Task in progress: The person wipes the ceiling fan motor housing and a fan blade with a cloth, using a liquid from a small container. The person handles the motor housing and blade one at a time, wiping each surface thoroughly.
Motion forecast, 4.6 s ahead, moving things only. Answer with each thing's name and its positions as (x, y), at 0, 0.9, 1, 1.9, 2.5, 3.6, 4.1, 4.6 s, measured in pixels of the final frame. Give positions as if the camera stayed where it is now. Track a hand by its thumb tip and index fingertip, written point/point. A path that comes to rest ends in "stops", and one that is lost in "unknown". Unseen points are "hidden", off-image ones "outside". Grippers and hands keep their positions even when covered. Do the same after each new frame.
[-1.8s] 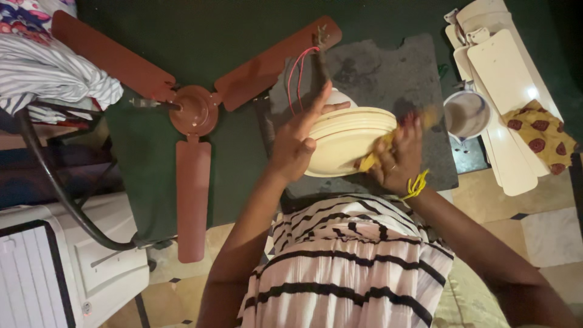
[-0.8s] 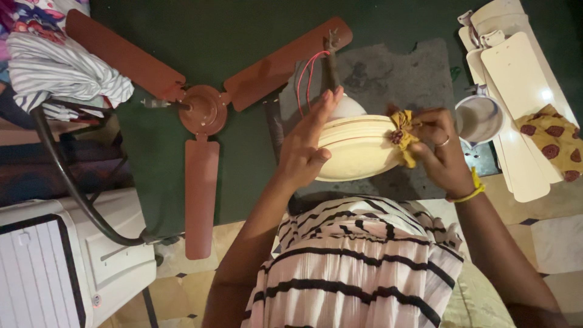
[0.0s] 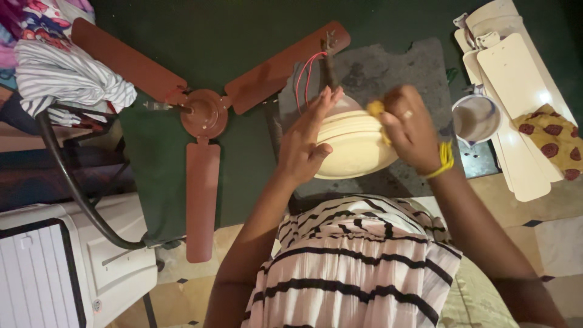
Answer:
cream ceiling fan motor housing with rod: (353, 140) (394, 138) (400, 142) (387, 81) (379, 108) (356, 105) (344, 124) (283, 116)
yellow cloth with red circles: (380, 117) (481, 81) (476, 84) (413, 134) (527, 79) (410, 94) (421, 112) (424, 115)
left hand: (331, 146)/(323, 86) (331, 128)/(288, 65) (327, 113)/(300, 57) (306, 35)/(317, 16) (302, 41)/(313, 20) (350, 154)/(354, 142) (330, 168)/(351, 160) (409, 193)/(416, 189)
right hand: (382, 116)/(383, 109) (497, 43)/(484, 4) (473, 27)/(447, 18) (404, 201)/(359, 180) (467, 145)/(444, 112) (390, 114)/(407, 101) (410, 126)/(431, 102) (406, 156)/(417, 111)

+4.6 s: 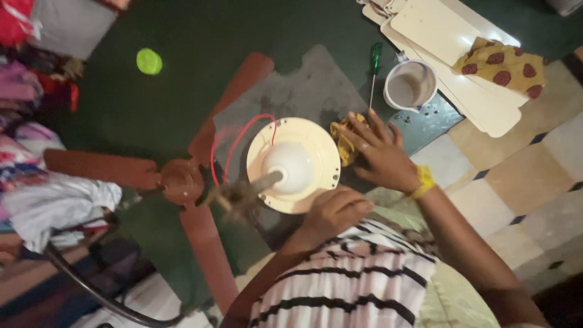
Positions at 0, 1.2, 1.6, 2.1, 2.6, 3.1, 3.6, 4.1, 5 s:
cream ceiling fan motor housing with rod: (293, 166) (293, 166) (293, 166) (242, 161) (251, 159) (256, 162) (261, 160) (250, 164) (247, 161)
yellow cloth with red circles: (346, 137) (304, 140) stops
yellow cloth with red circles: (503, 67) (475, 71) (386, 139) (240, 155) (277, 140) (202, 190) (253, 140) (268, 142) (269, 143)
left hand: (366, 210)/(369, 206) (417, 138)/(415, 136) (372, 162)/(357, 128) (244, 181)/(215, 172) (257, 166)/(220, 153) (264, 173)/(234, 158) (265, 173)/(231, 163) (253, 178)/(220, 161) (227, 197)/(205, 168)
right hand: (358, 167)/(346, 126) (484, 66)/(492, 65) (397, 130)/(380, 124) (262, 169)/(248, 163) (234, 157)/(237, 145) (208, 177)/(204, 143) (230, 168)/(228, 156) (258, 179)/(248, 147) (278, 189)/(251, 182)

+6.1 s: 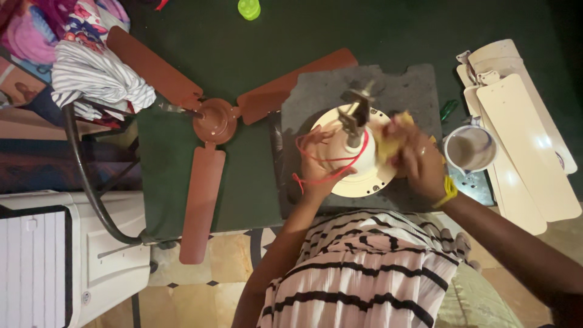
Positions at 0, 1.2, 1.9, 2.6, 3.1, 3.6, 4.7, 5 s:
cream ceiling fan motor housing with rod: (352, 151) (344, 151) (343, 155) (342, 157) (349, 162) (343, 163) (336, 162) (334, 163)
yellow cloth with red circles: (394, 138) (393, 146) (392, 145) (388, 139) (376, 123) (408, 145) (396, 132) (398, 146)
left hand: (359, 170)/(325, 135) (356, 170)/(335, 135) (310, 163)/(300, 147) (310, 164)/(297, 149) (310, 141)/(308, 126) (319, 137)/(323, 116) (296, 130)/(287, 114) (302, 169)/(293, 154)
right hand: (392, 151)/(384, 133) (372, 170)/(374, 142) (370, 172)/(377, 145) (368, 173)/(371, 148) (367, 146)/(357, 125) (381, 175)/(380, 145) (369, 174)/(363, 135) (373, 180)/(372, 147)

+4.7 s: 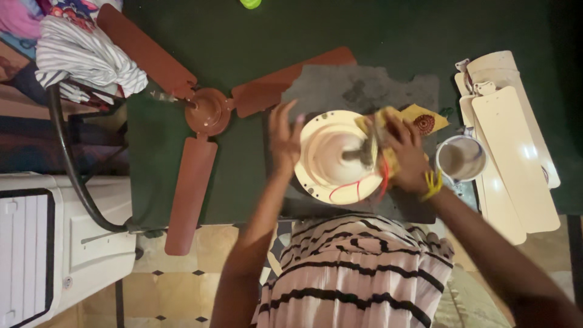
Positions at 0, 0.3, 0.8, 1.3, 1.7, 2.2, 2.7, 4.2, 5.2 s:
cream ceiling fan motor housing with rod: (339, 157) (336, 158) (348, 162) (349, 158) (343, 155) (339, 168) (342, 165) (353, 167) (361, 148)
yellow cloth with red circles: (401, 129) (402, 144) (403, 106) (374, 105) (402, 122) (395, 149) (379, 181) (403, 125) (413, 147)
left hand: (301, 123)/(293, 106) (304, 162)/(296, 147) (315, 129)/(310, 105) (312, 134)/(307, 114) (294, 163)/(290, 154) (302, 158)/(309, 146) (307, 163)/(310, 147) (313, 159)/(315, 148) (333, 178)/(324, 151)
right hand: (371, 170)/(367, 131) (374, 177)/(375, 144) (355, 138)/(338, 116) (368, 137)/(355, 116) (394, 181)/(389, 161) (369, 219)/(368, 200) (336, 212)/(336, 202) (374, 203)/(386, 172) (399, 171)/(406, 162)

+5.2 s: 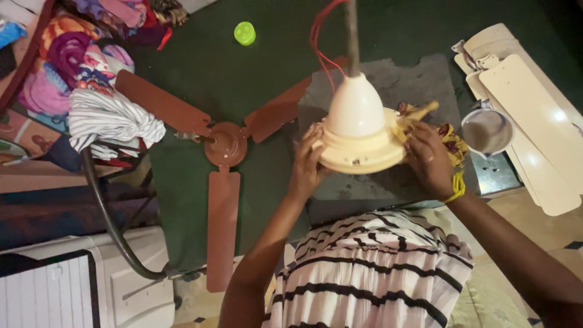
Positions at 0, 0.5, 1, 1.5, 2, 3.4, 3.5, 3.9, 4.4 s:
cream ceiling fan motor housing with rod: (361, 133) (358, 142) (360, 152) (360, 156) (360, 164) (364, 154) (359, 154) (358, 149) (359, 155)
yellow cloth with red circles: (412, 122) (399, 113) (389, 115) (383, 134) (346, 147) (402, 139) (407, 146) (399, 145) (407, 157)
left hand: (340, 168)/(325, 142) (327, 159)/(310, 143) (356, 164)/(333, 131) (364, 167)/(339, 135) (362, 168)/(325, 122) (345, 157)/(348, 130) (337, 158)/(343, 133) (319, 158)/(350, 134) (317, 157)/(346, 134)
right hand: (403, 149)/(407, 137) (399, 138)/(402, 115) (408, 147)/(397, 140) (387, 143)/(388, 132) (359, 153)/(351, 145) (404, 139)/(407, 132) (408, 148)/(411, 146) (332, 188)/(332, 162) (385, 199)/(366, 193)

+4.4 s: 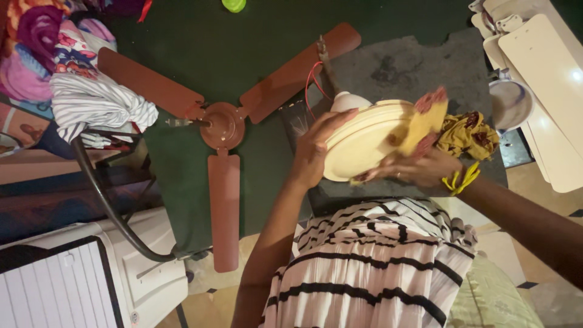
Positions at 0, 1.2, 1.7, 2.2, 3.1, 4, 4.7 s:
yellow cloth with red circles: (421, 129) (376, 129) (419, 114) (360, 139) (435, 108) (419, 152) (383, 139)
left hand: (319, 146)/(351, 113) (354, 153)/(330, 104) (348, 150)/(301, 113) (365, 163)/(320, 113) (345, 153)/(347, 99) (333, 146)/(339, 96) (328, 147)/(333, 95)
right hand: (396, 175)/(376, 171) (391, 116)/(389, 112) (426, 112)/(425, 103) (377, 132)/(366, 117) (376, 166)/(371, 144) (353, 177)/(354, 154) (384, 138)/(389, 124)

